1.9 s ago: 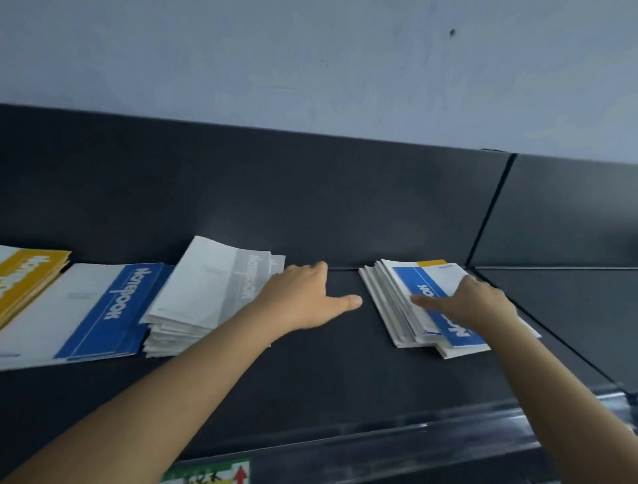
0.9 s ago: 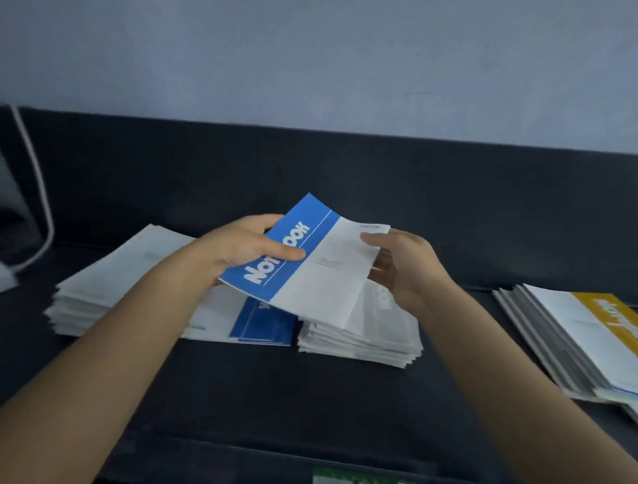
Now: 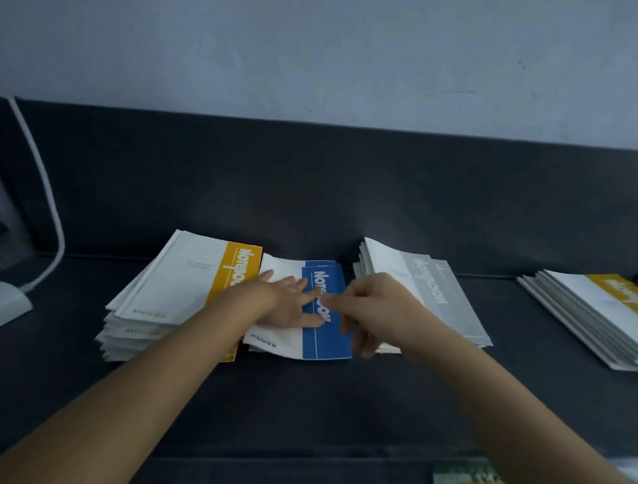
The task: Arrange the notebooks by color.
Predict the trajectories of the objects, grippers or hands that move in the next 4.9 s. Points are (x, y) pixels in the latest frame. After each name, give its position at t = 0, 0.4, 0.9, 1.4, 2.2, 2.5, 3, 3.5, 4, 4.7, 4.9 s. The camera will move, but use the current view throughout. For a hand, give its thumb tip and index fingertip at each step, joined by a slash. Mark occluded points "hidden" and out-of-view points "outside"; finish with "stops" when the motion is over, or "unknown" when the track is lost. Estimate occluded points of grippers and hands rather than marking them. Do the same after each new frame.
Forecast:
yellow and white notebook: (603, 304) (603, 304) (603, 304) (622, 318) (569, 300) (549, 294) (564, 307) (514, 306) (531, 302) (269, 245) (213, 276)
blue and white notebook: hidden hidden hidden hidden (598, 351) (598, 351) (598, 351) (519, 349) (527, 326) stops
stack of mixed-color notebooks: (588, 324) (588, 324) (588, 324) (588, 324) (588, 324) (599, 348) (605, 346) (532, 342) stops
left hand: (322, 318)/(319, 285) (386, 243)/(369, 217) (588, 296)/(524, 260) outside/(572, 288) (571, 293)/(561, 284) (557, 281)/(547, 271) (574, 297)/(566, 294) (575, 309)/(516, 294) (561, 302)/(504, 275) (244, 246)/(246, 228) (191, 277)/(169, 232)
right hand: (321, 298)/(341, 320) (445, 265)/(454, 250) (636, 297)/outside (623, 317)/outside (621, 300)/(635, 313) outside/(624, 309) outside/(636, 311) (550, 312)/(562, 307) (563, 287)/(565, 288) (275, 258)/(294, 242) (212, 287)/(239, 266)

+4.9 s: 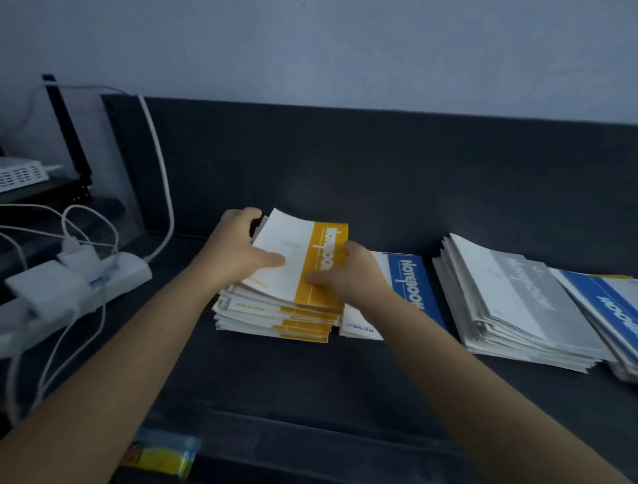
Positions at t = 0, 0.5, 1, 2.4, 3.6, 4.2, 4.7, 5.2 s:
yellow and white notebook: (297, 261) (285, 266) (285, 266) (285, 266) (285, 266) (285, 266) (285, 266) hidden
blue and white notebook: (613, 314) (613, 314) outside (417, 278) (385, 308) stops
yellow and white notebook: hidden hidden hidden outside outside outside (631, 259) (323, 250)
left hand: (287, 261)/(265, 218) (386, 246)/(358, 213) outside/(613, 314) (390, 218)/(384, 209) (459, 244)/(424, 222) outside/(582, 295) (622, 252)/(562, 218) (327, 252)/(303, 212)
right hand: (305, 271)/(327, 253) (407, 255)/(421, 222) outside (466, 247)/(449, 233) (491, 258)/(490, 247) outside outside (358, 261)/(354, 257)

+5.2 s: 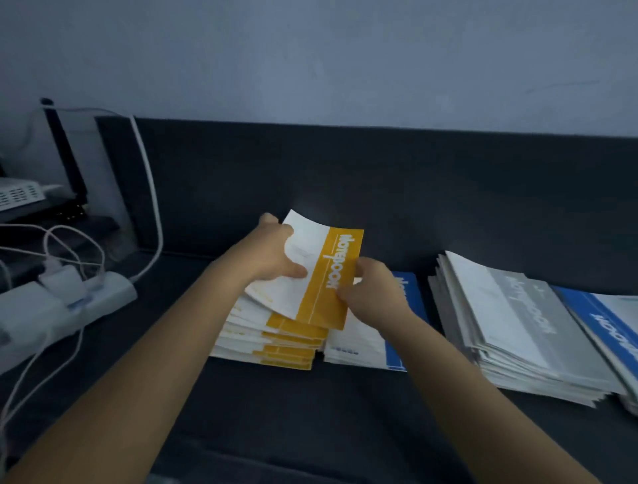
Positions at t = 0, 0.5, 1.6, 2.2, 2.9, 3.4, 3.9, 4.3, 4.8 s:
yellow and white notebook: (309, 269) (288, 293) (262, 279) stops
blue and white notebook: (610, 329) (610, 329) outside (464, 256) (394, 308) (385, 320) stops
yellow and white notebook: hidden hidden outside outside outside outside outside outside (457, 271)
left hand: (312, 271)/(290, 230) (315, 258)/(298, 217) outside/(617, 293) (398, 255)/(362, 213) (430, 271)/(418, 240) (465, 290)/(431, 264) outside/(582, 320) outside/(613, 293) (485, 259)/(428, 231)
right hand: (343, 282)/(340, 277) (326, 268)/(334, 256) outside (548, 238)/(533, 234) (447, 301)/(444, 290) (590, 278)/(582, 278) outside outside (501, 269)/(493, 258)

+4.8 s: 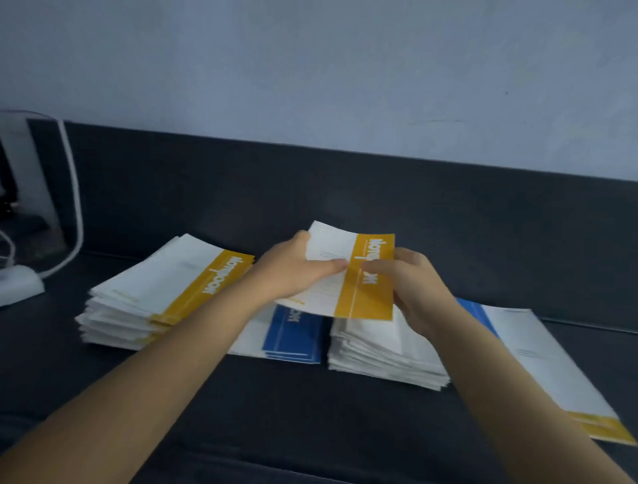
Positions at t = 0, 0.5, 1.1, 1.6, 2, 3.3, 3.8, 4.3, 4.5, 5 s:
yellow and white notebook: (341, 271) (211, 287) (180, 279) stops
blue and white notebook: (518, 349) (518, 349) (479, 345) (529, 340) (456, 346) (276, 314) stops
yellow and white notebook: hidden hidden hidden (556, 408) (556, 408) (556, 408) (522, 356) (529, 333) (505, 303) (251, 276)
left hand: (349, 257)/(316, 235) (193, 276)/(189, 247) (394, 302)/(367, 266) (519, 351)/(468, 321) (444, 291)/(438, 271) (407, 292)/(375, 275) (513, 350)/(459, 324) (535, 331)/(482, 322) (506, 282)/(458, 259) (249, 257)/(226, 237)
right hand: (362, 267)/(357, 257) (208, 273)/(227, 265) (451, 305)/(484, 330) (552, 338)/(574, 328) (467, 278)/(468, 270) (424, 291)/(440, 277) (511, 336)/(554, 334) (558, 304)/(563, 297) (549, 276)/(543, 269) (245, 267)/(266, 260)

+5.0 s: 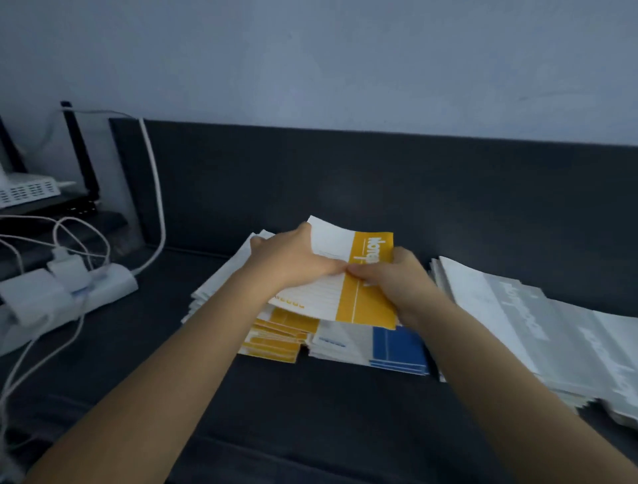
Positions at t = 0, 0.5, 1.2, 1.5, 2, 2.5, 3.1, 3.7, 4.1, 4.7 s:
yellow and white notebook: (337, 274) (289, 289) (254, 276) stops
gray and white notebook: (608, 354) (608, 354) outside outside (573, 279) (509, 279) (548, 283) (494, 310) (501, 319) (504, 322)
left hand: (348, 257)/(316, 235) (262, 253)/(262, 243) (611, 350)/(547, 314) outside/(575, 336) (550, 267)/(545, 270) (487, 243)/(460, 233) (488, 286)/(510, 279) (458, 257)/(470, 244) (533, 330)/(485, 275) (610, 315)/(526, 261)
right hand: (344, 269)/(360, 259) (271, 271)/(310, 261) outside outside outside/(630, 272) (591, 296)/(582, 270) outside/(629, 273) (558, 311)/(552, 316) (628, 353)/outside outside

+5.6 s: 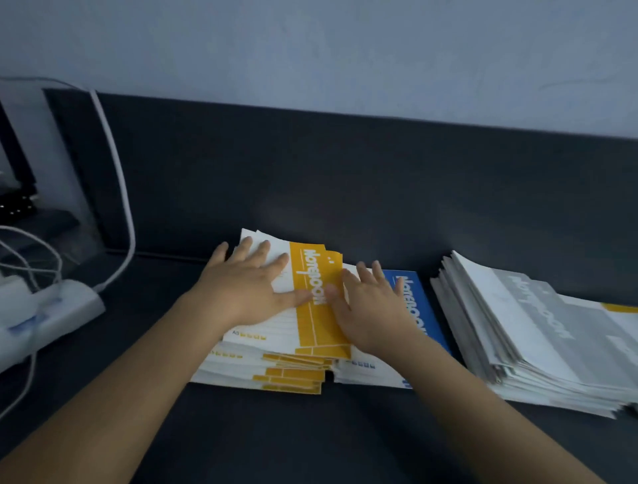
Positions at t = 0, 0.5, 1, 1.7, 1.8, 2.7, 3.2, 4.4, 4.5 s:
yellow and white notebook: (289, 297) (257, 286) stops
gray and white notebook: (613, 344) (613, 344) outside (557, 325) (568, 328) (610, 344) (532, 336) (570, 330) (570, 330)
yellow and white notebook: hidden hidden outside outside outside outside outside (353, 287) (316, 288)
left hand: (315, 291)/(288, 249) (558, 324)/(505, 261) outside/(634, 280) (577, 328)/(539, 286) (620, 341)/(574, 295) (627, 402)/outside (485, 264)/(520, 275) (295, 239)/(284, 218) (313, 254)/(291, 224)
right hand: (328, 284)/(343, 272) (595, 292)/(604, 286) outside outside outside outside outside (378, 272)/(379, 258) (347, 277)/(351, 261)

